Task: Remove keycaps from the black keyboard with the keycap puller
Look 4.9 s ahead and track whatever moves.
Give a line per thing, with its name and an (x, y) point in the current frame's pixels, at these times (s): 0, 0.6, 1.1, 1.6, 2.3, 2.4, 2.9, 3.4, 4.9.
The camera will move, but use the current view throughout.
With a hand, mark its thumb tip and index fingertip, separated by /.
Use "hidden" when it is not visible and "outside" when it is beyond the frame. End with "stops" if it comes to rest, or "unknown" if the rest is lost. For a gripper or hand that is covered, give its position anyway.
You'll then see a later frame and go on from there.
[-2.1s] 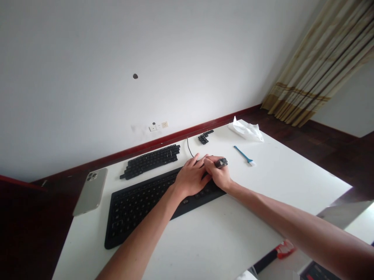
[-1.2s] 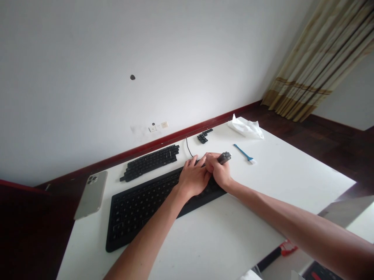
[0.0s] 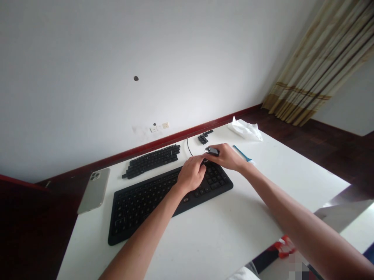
black keycap puller: (213, 152) (217, 151) (224, 145) (236, 163) (217, 132) (216, 129) (217, 128) hidden (211, 129)
small black keycap: hidden (211, 158) (232, 170) (233, 170) (218, 141) (217, 139) (215, 137) (216, 137) (210, 135)
right hand: (204, 155)/(215, 159) (211, 161)/(213, 161) (220, 152)/(222, 153) (233, 173)/(235, 171) (219, 142)/(223, 142) (218, 140)/(222, 140) (217, 138)/(222, 138) unknown

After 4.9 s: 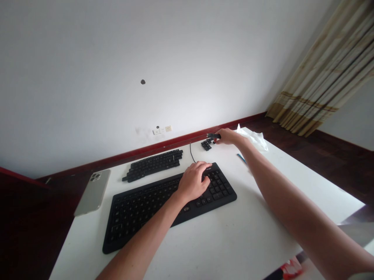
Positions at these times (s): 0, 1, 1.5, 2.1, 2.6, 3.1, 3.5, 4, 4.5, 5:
black keycap puller: (214, 136) (213, 133) (235, 121) (233, 152) (228, 157) (230, 162) (232, 163) (222, 159) (231, 170) (236, 174)
left hand: (206, 176)/(214, 166) (206, 176)/(214, 166) (204, 177)/(213, 170) (206, 178)/(215, 177) (207, 179)/(215, 178) (205, 178)/(214, 177) (208, 179)/(216, 178) (210, 179)/(214, 178) (212, 180)/(214, 171) (219, 180)/(221, 167)
right hand: (216, 144)/(215, 142) (214, 139)/(213, 137) (219, 118)/(215, 132) (223, 144)/(219, 161) (217, 152)/(218, 168) (215, 166)/(220, 177) (215, 168)/(220, 177) (205, 161)/(214, 172) (213, 162)/(221, 178) (214, 166)/(221, 180)

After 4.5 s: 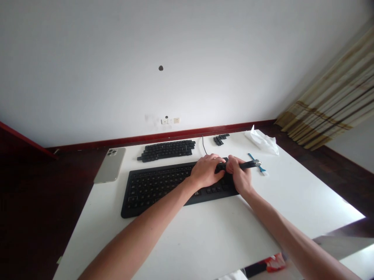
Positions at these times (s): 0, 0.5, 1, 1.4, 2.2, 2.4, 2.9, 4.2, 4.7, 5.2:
black keycap puller: (247, 165) (250, 169) (255, 170) (256, 175) (235, 164) (232, 167) (235, 163) (234, 136) stops
small black keycap: hidden hidden hidden hidden hidden hidden (227, 154) (229, 139) (228, 138) hidden
left hand: (224, 172)/(227, 164) (230, 173)/(233, 162) (231, 171)/(235, 166) (231, 164)/(234, 164) (226, 150)/(228, 165) (227, 150)/(227, 164) (224, 149)/(228, 152) (229, 154)/(229, 155) (229, 155)/(229, 155) (227, 156)/(229, 156)
right hand: (229, 155)/(234, 170) (229, 159)/(233, 173) (235, 158)/(238, 173) (238, 156)/(241, 170) (224, 161)/(224, 160) (226, 163)/(222, 158) (231, 159)/(228, 156) (234, 141)/(232, 138) stops

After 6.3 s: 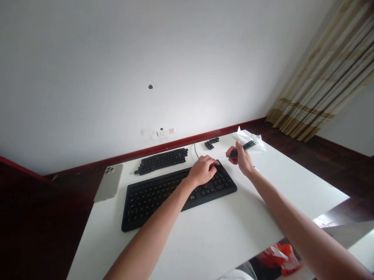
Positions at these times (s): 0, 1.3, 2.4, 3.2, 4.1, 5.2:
black keycap puller: (243, 149) (233, 149) (232, 151) (237, 149) (234, 150) (244, 179)
left hand: (214, 166)/(220, 166) (217, 174)/(223, 171) (214, 170)/(220, 171) stops
right hand: (237, 140)/(229, 155) (220, 151)/(223, 163) (220, 156)/(222, 166) (223, 153)/(224, 160) (220, 156)/(223, 165) (227, 174)/(225, 178)

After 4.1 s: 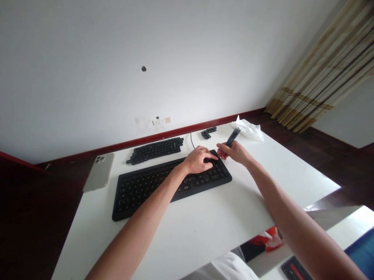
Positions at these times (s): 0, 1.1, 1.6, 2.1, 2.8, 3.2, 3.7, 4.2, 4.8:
black keycap puller: (231, 140) (239, 170) (237, 162) (236, 158) (236, 153) (241, 157) (234, 151) (218, 154) (224, 137)
long black keycap: hidden hidden hidden hidden hidden hidden (211, 148) (210, 151) (217, 138)
left hand: (210, 164)/(218, 161) (209, 162)/(217, 160) (210, 162)/(218, 153) (209, 162)/(217, 154) (221, 164)/(221, 154) (220, 162)/(221, 158) (214, 148)/(218, 156) (210, 146)/(218, 152) (212, 146)/(215, 143)
right hand: (216, 146)/(218, 155) (222, 164)/(220, 168) (216, 156)/(218, 161) unknown

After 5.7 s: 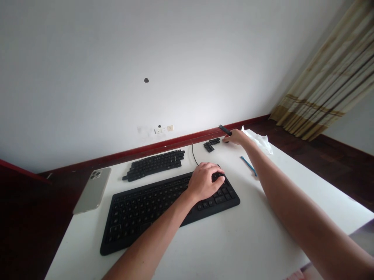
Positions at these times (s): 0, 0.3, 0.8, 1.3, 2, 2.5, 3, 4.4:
black keycap puller: (226, 131) (225, 131) (246, 105) (238, 146) (229, 155) (221, 159) (221, 161) (223, 176)
left hand: (223, 177)/(225, 175) (222, 175)/(225, 174) (211, 168)/(223, 170) (212, 171)/(215, 168) (219, 215)/(213, 186) stops
right hand: (223, 141)/(226, 140) (222, 139)/(227, 140) (227, 108)/(225, 115) (226, 139)/(220, 153) (211, 154)/(212, 167) (206, 164)/(211, 177) (207, 170)/(212, 180) (206, 189)/(212, 191)

